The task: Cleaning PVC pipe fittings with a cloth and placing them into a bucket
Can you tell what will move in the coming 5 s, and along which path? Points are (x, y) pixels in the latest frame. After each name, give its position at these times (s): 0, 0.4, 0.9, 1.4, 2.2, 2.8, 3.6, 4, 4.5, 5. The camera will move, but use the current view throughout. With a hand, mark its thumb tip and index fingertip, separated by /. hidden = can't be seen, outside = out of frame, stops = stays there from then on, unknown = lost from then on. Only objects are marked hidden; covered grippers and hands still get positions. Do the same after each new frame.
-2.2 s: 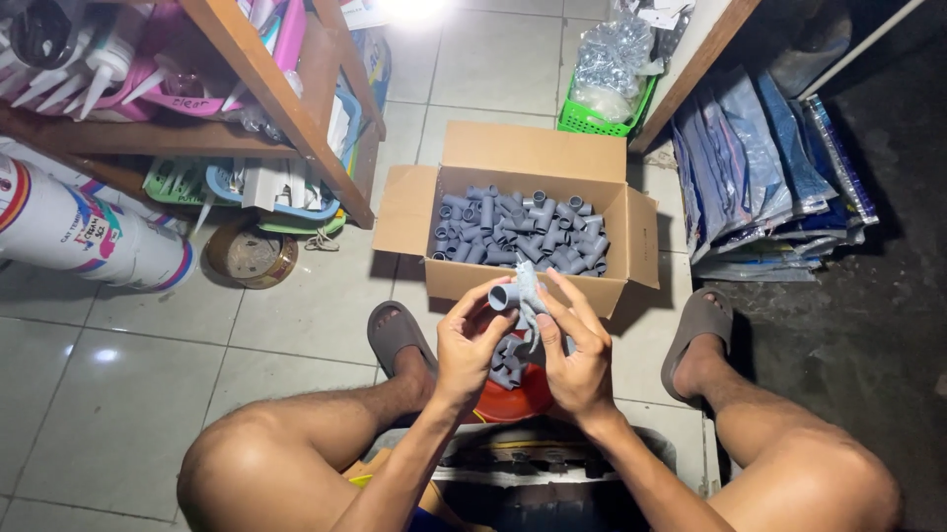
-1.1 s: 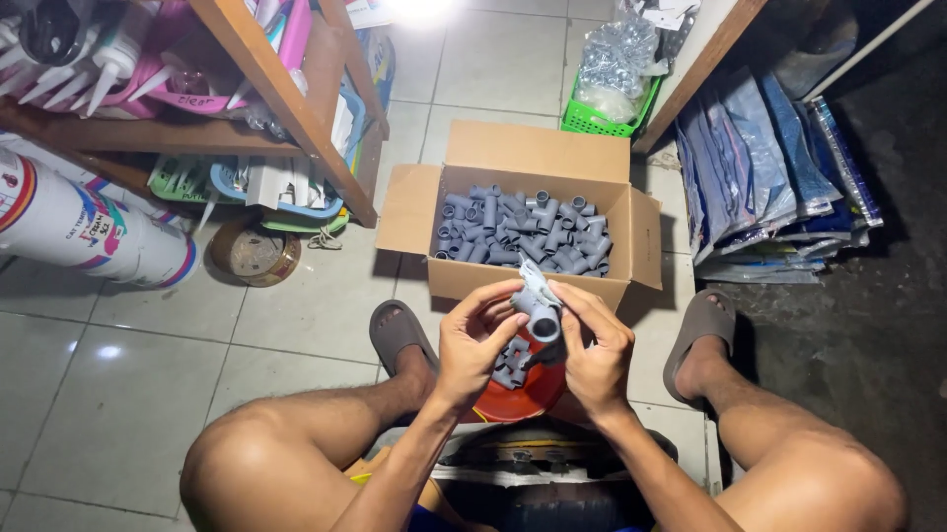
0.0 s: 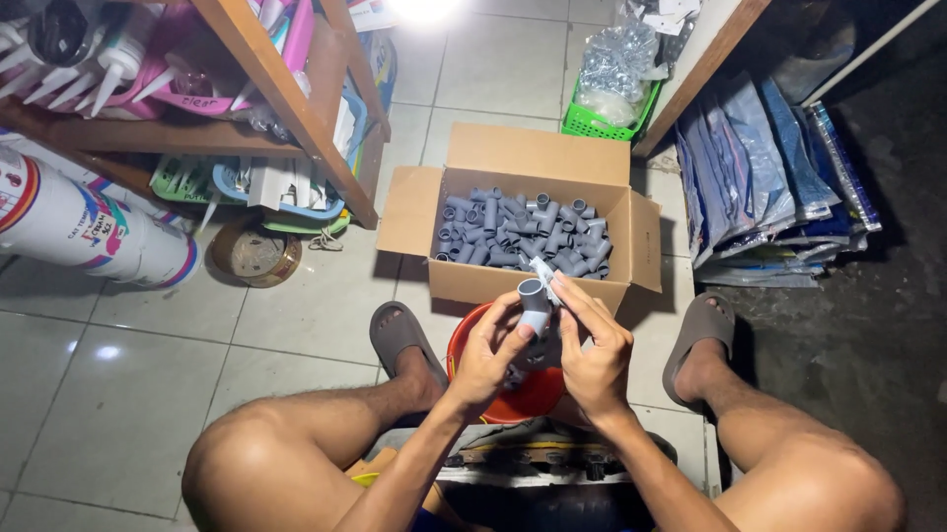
light gray cloth: (550, 296) (523, 319) (556, 300) (547, 331) (544, 325) (548, 313) (554, 327) (536, 333) (547, 352) (547, 318)
left hand: (530, 333)/(534, 294) (530, 340)/(530, 295) (552, 346)/(543, 287) (541, 364)/(533, 304) (522, 316)/(524, 288) (541, 335)/(537, 304) (522, 328)/(525, 297) (518, 323)/(505, 304) (511, 308)/(516, 290) (530, 321)/(519, 293)
right hand: (563, 318)/(553, 281) (542, 352)/(528, 318) (571, 311)/(555, 293) (565, 314)/(546, 307) (546, 324)/(542, 320) (561, 324)/(539, 314) (536, 336)/(541, 299) (549, 349)/(531, 297) (563, 342)/(524, 310) (560, 326)/(539, 296)

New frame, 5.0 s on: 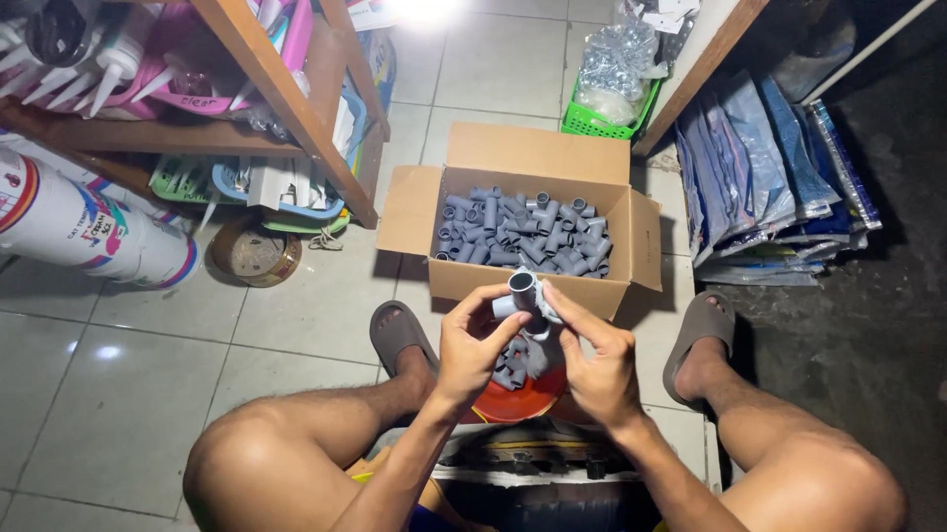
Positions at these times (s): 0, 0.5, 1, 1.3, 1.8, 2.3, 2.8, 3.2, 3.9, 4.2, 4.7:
gray PVC tee fitting: (519, 296) (512, 306) (520, 318) (523, 323) (518, 324) (514, 324) (512, 321) (511, 322) (526, 325) (527, 326) (483, 304)
light gray cloth: (546, 313) (549, 316) (541, 345) (537, 361) (540, 345) (539, 347) (523, 351) (524, 354) (536, 366) (542, 358) (583, 355)
left hand: (530, 317)/(518, 289) (519, 320)/(514, 293) (510, 331)/(520, 312) (511, 335)/(521, 318) (515, 340)/(521, 319) (520, 339)/(518, 318) (511, 336)/(512, 314) (511, 336)/(512, 316) (514, 331)/(523, 319) (517, 329)/(525, 318) (488, 317)/(477, 297)
right hand: (559, 322)/(538, 292) (574, 305)/(565, 283) (543, 333)/(534, 323) (545, 334)/(557, 310) (537, 345)/(532, 325) (536, 325)/(528, 319) (538, 330)/(527, 317) (538, 336)/(525, 318) (547, 327)/(543, 317) (542, 339)/(541, 327) (604, 305)/(586, 316)

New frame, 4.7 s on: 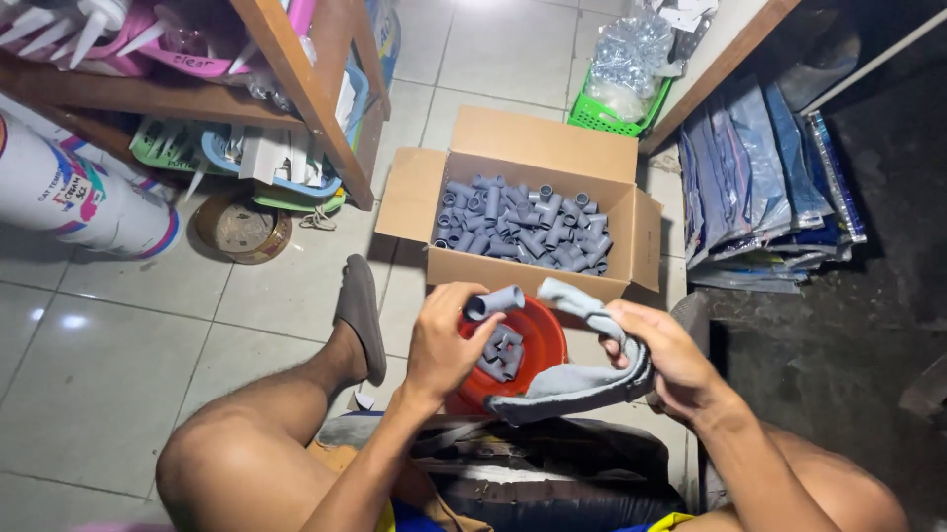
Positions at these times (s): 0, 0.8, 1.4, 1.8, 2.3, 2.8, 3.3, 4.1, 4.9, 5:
gray PVC tee fitting: (493, 303) (500, 290) (509, 329) (524, 336) (521, 311) (528, 332) (541, 342) (531, 334) (510, 315) (524, 330)
light gray cloth: (589, 362) (525, 300) (521, 317) (528, 313) (548, 311) (532, 316) (537, 313) (535, 308) (519, 330) (533, 331)
left hand: (496, 316)/(488, 295) (504, 331)/(499, 303) (532, 345)/(525, 305) (522, 347)/(526, 307) (537, 340)/(509, 308) (559, 358)/(530, 311) (546, 349)/(530, 316) (534, 344)/(529, 313) (500, 310)/(517, 312) (509, 317)/(525, 329)
right hand: (615, 314)/(595, 323) (545, 348)/(531, 300) (554, 355)/(528, 315) (547, 355)/(529, 304) (553, 365)/(546, 362) (566, 343)/(536, 291) (572, 344)/(545, 285) (563, 370)/(550, 294) (552, 363)/(528, 303) (563, 353)/(543, 292)

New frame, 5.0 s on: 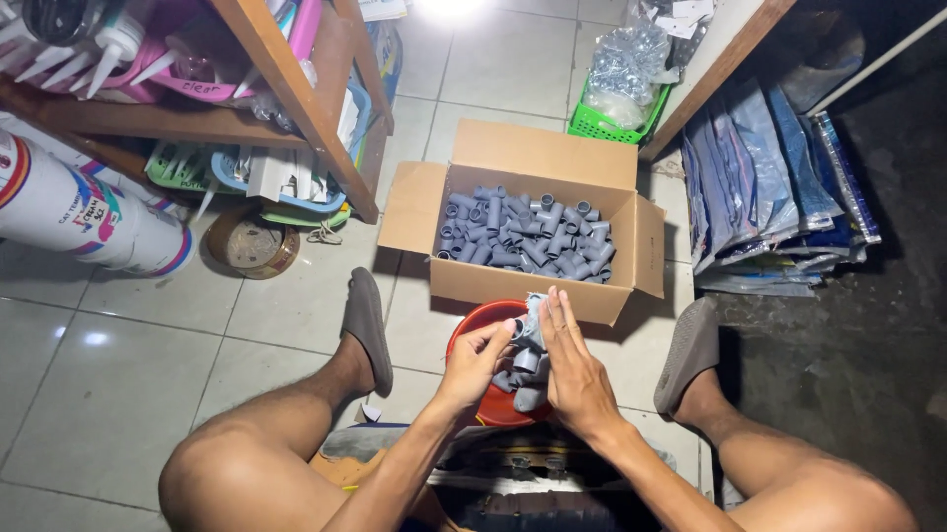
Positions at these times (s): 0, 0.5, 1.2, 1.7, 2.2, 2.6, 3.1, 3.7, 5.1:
gray PVC tee fitting: (524, 340) (505, 329) (508, 328) (511, 327) (512, 337) (535, 319) (533, 326) (536, 328) (544, 360)
light gray cloth: (533, 340) (519, 347) (524, 345) (528, 339) (523, 355) (541, 351) (539, 355) (553, 339) (537, 346)
left hand: (508, 327)/(525, 338) (501, 321)/(519, 323) (498, 320)/(516, 311) (503, 325)/(517, 306) (506, 329)/(519, 323) (534, 355)/(529, 312) (530, 371)/(528, 301) (536, 374)/(526, 296) (543, 399)/(552, 322)
right hand: (565, 361)/(540, 300) (547, 380)/(516, 330) (562, 372)/(521, 323) (535, 373)/(501, 349) (549, 361)/(513, 342) (552, 358)/(532, 321) (539, 362)/(536, 321) (543, 375)/(550, 311) (553, 373)/(531, 320)

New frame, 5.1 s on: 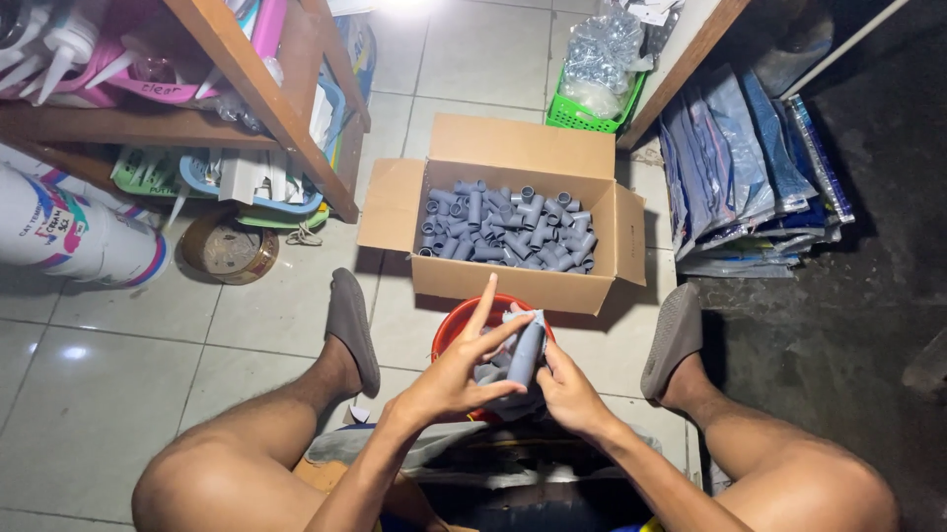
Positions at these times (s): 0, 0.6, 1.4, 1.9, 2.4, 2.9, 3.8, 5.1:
gray PVC tee fitting: (525, 355) (503, 330) (510, 333) (520, 346) (511, 367) (522, 335) (518, 332) (497, 316)
light gray cloth: (521, 341) (519, 379) (529, 380) (545, 348) (533, 365) (541, 350) (526, 351) (525, 336)
left hand: (526, 393)/(533, 316) (509, 359)/(499, 290) (509, 364)/(498, 295) (516, 391)/(508, 315) (508, 376)/(513, 388) (520, 372)/(519, 293) (510, 354)/(517, 323) (515, 344)/(499, 315)
right hand: (538, 367)/(513, 315) (533, 391)/(518, 335) (542, 392)/(516, 340) (541, 364)/(538, 316) (529, 357)/(525, 357) (541, 319)/(537, 343) (542, 313)/(523, 335) (547, 311)/(539, 307)

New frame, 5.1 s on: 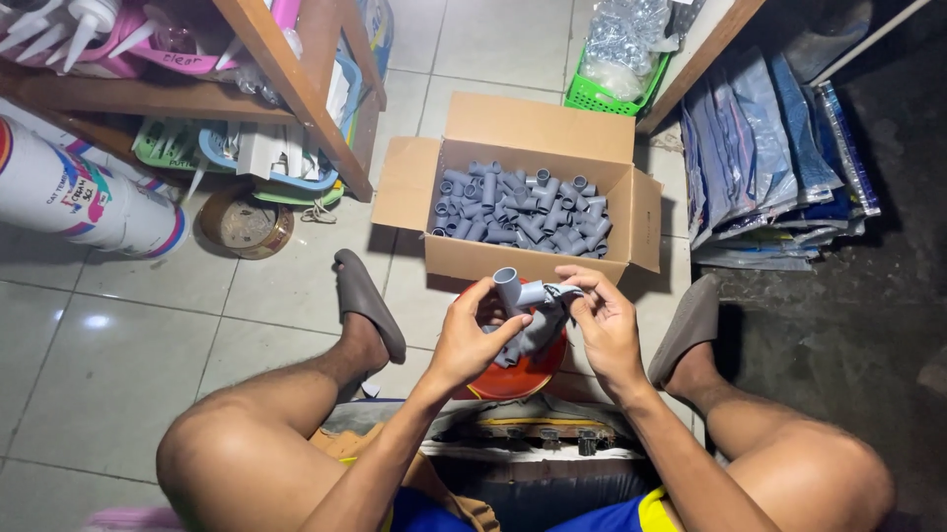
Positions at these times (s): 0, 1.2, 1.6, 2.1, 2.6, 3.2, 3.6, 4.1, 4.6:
gray PVC tee fitting: (516, 294) (496, 305) (474, 300) (478, 301) (496, 335) (455, 300) (482, 303) (470, 291) (521, 297)
light gray cloth: (545, 315) (552, 323) (561, 309) (551, 308) (576, 318) (587, 299) (513, 329) (532, 319) (550, 297)
left hand: (534, 323)/(518, 293) (533, 327)/(513, 320) (525, 316)/(493, 314) (523, 308)/(495, 310) (505, 364)/(501, 346) (476, 321)/(471, 310) (526, 323)/(497, 313) (513, 314)/(486, 304) (525, 322)/(527, 286)
right hand: (568, 290)/(560, 287) (587, 286)/(580, 286) (616, 269)/(607, 271) (582, 282)/(591, 278) (650, 263)/(661, 256) (699, 251)/(713, 247) (522, 336)/(521, 271) (544, 316)/(543, 320) (555, 295)/(554, 286)

